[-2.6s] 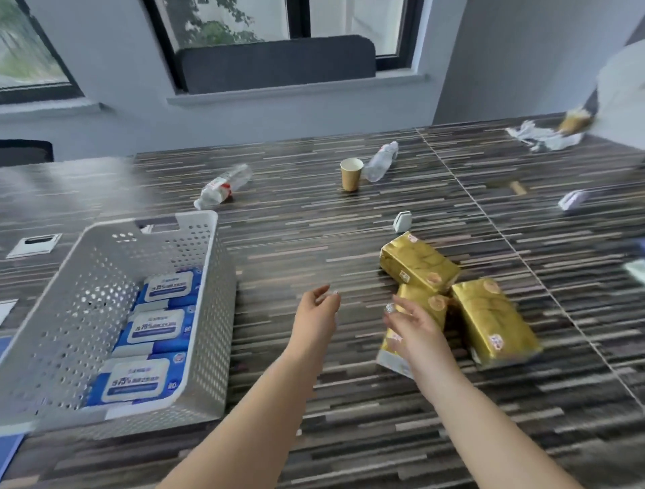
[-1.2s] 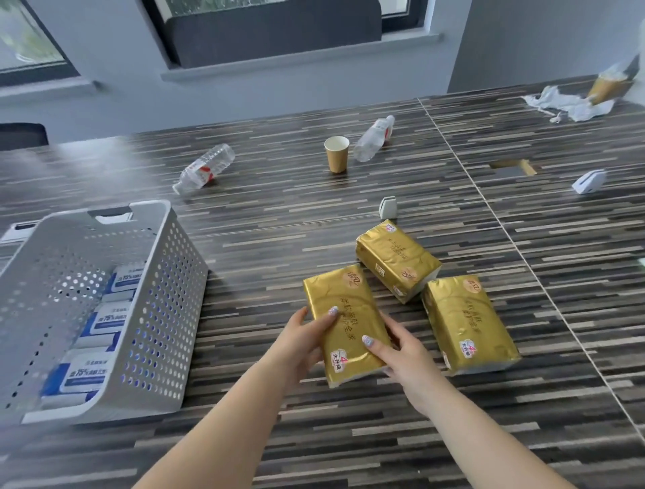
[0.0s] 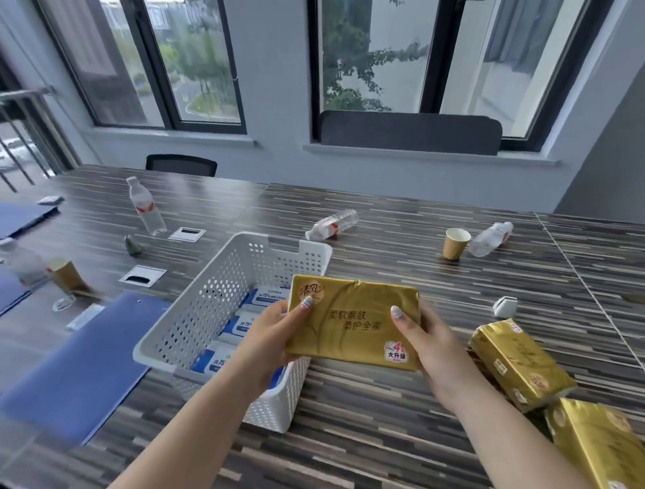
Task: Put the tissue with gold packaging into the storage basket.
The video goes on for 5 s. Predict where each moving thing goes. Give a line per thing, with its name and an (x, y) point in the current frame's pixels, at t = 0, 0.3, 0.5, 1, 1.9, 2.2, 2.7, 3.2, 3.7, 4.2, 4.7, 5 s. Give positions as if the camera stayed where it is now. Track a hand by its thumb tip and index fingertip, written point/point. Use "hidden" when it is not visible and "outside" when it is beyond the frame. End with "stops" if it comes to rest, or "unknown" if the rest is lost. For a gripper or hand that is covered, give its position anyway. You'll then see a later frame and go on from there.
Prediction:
gold tissue pack: (354, 322) (269, 292) (249, 274) (258, 282) (269, 281) (261, 277) stops
gold tissue pack: (600, 446) (600, 446) (600, 446) (600, 446) (600, 446) (600, 446) (600, 446) (600, 446) (600, 446) (592, 459) (590, 472) (602, 472)
left hand: (313, 303)/(318, 311) (228, 276)/(245, 288) (197, 264)/(222, 276) (236, 276)/(244, 292) (248, 275)/(252, 290) (241, 270)/(248, 285) (272, 268)/(278, 268) (378, 314)/(382, 317) (561, 411)/(557, 417) (609, 426)/(566, 387) (617, 419)/(582, 397) (617, 421)/(584, 399)
right hand: (393, 312)/(385, 295) (301, 276)/(300, 274) (282, 264)/(280, 267) (279, 272)/(285, 282) (285, 272)/(294, 284) (282, 265)/(284, 273) (301, 272)/(299, 271) (434, 341)/(426, 338) outside outside outside outside

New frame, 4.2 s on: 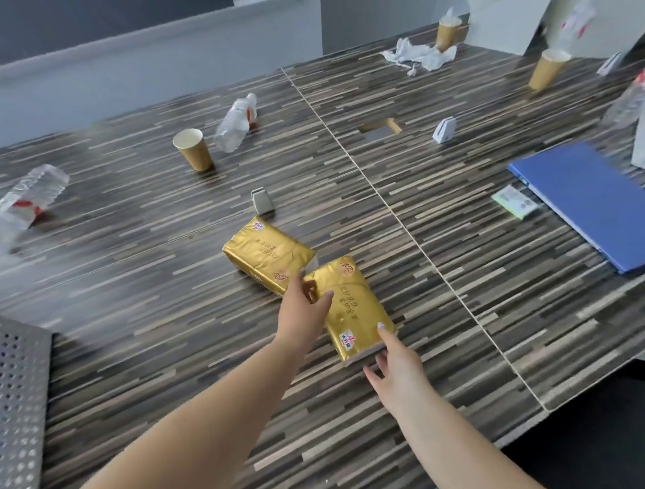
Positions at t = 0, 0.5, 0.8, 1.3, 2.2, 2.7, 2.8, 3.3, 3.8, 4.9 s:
gold tissue pack: (350, 308) (354, 316) (351, 317) (243, 342) outside outside outside outside outside outside
left hand: (332, 289)/(303, 269) (342, 273)/(324, 265) (327, 287)/(307, 278) (169, 324)/(159, 305) outside outside outside outside outside outside
right hand: (376, 327)/(384, 338) (381, 317)/(381, 333) (379, 297)/(383, 306) (253, 306)/(262, 302) outside outside outside outside outside outside

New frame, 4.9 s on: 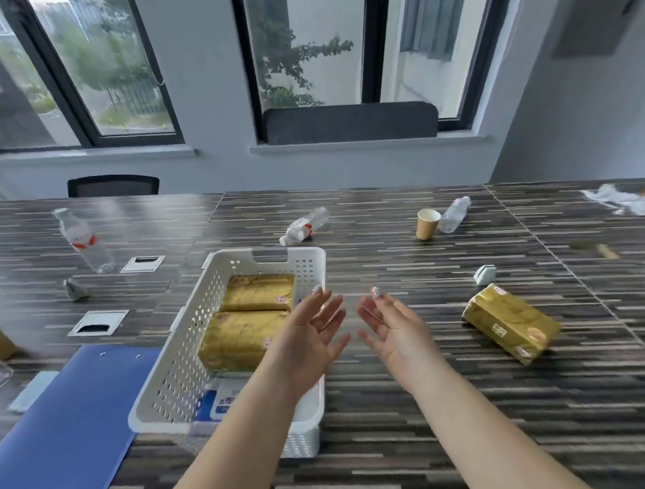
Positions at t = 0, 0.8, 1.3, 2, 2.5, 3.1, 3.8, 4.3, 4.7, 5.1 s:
gold tissue pack: (511, 323) (511, 323) (510, 326) (497, 317) (483, 318) (403, 297) (271, 311) (255, 350) (239, 386) (236, 387)
left hand: (327, 296)/(338, 293) (506, 317)/(508, 316) (509, 315)/(500, 319) (525, 309)/(505, 298) (503, 313)/(485, 289) (395, 300)/(376, 284) (235, 309)/(248, 301) (212, 335)/(225, 334) (154, 321)/(156, 309) (157, 351)/(157, 338)
right hand: (371, 294)/(370, 293) (584, 333)/(566, 333) (567, 306)/(566, 300) (538, 312)/(535, 306) (549, 282)/(534, 278) (447, 286)/(449, 290) (311, 284)/(309, 273) (287, 331)/(283, 330) (269, 368)/(262, 379) (266, 372)/(260, 383)

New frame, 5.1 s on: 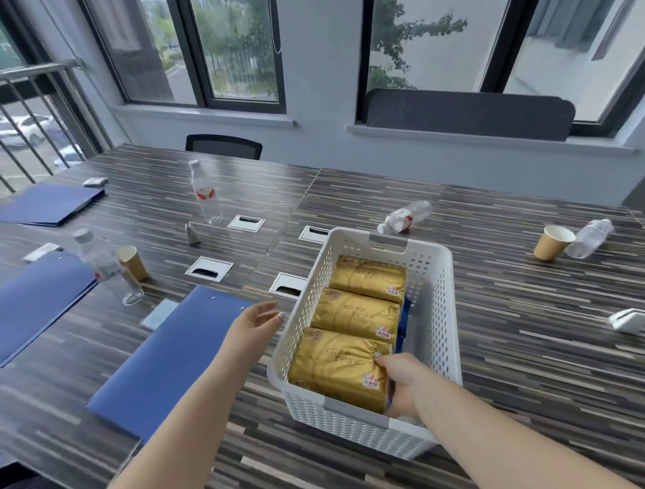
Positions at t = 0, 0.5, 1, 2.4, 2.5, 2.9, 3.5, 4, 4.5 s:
gold tissue pack: (369, 278) (369, 278) (369, 278) (454, 311) (452, 310) (455, 315) (454, 295) (452, 282) (451, 281)
gold tissue pack: (356, 315) (356, 315) (356, 315) (404, 308) (403, 308) (404, 310) (406, 286) (405, 272) (405, 272)
gold tissue pack: (342, 367) (342, 370) (342, 366) (371, 310) (370, 310) (366, 307) (370, 275) (370, 257) (372, 259)
white perforated storage basket: (367, 340) (370, 339) (347, 332) (398, 324) (397, 324) (397, 325) (398, 301) (398, 287) (397, 285)
left hand: (283, 314)/(279, 301) (312, 322)/(302, 291) (479, 387)/(447, 353) (327, 353)/(351, 342) (338, 358)/(360, 343) (370, 355)/(368, 350) (367, 316)/(366, 311) (367, 295)/(364, 292) (374, 307)/(370, 293)
right hand: (372, 361)/(363, 370) (370, 333)/(381, 325) (462, 326)/(424, 309) (457, 399)/(432, 368) (465, 363)/(447, 349) (488, 371)/(488, 375) (472, 336)/(466, 333) (462, 316)/(460, 312) (464, 319)/(467, 318)

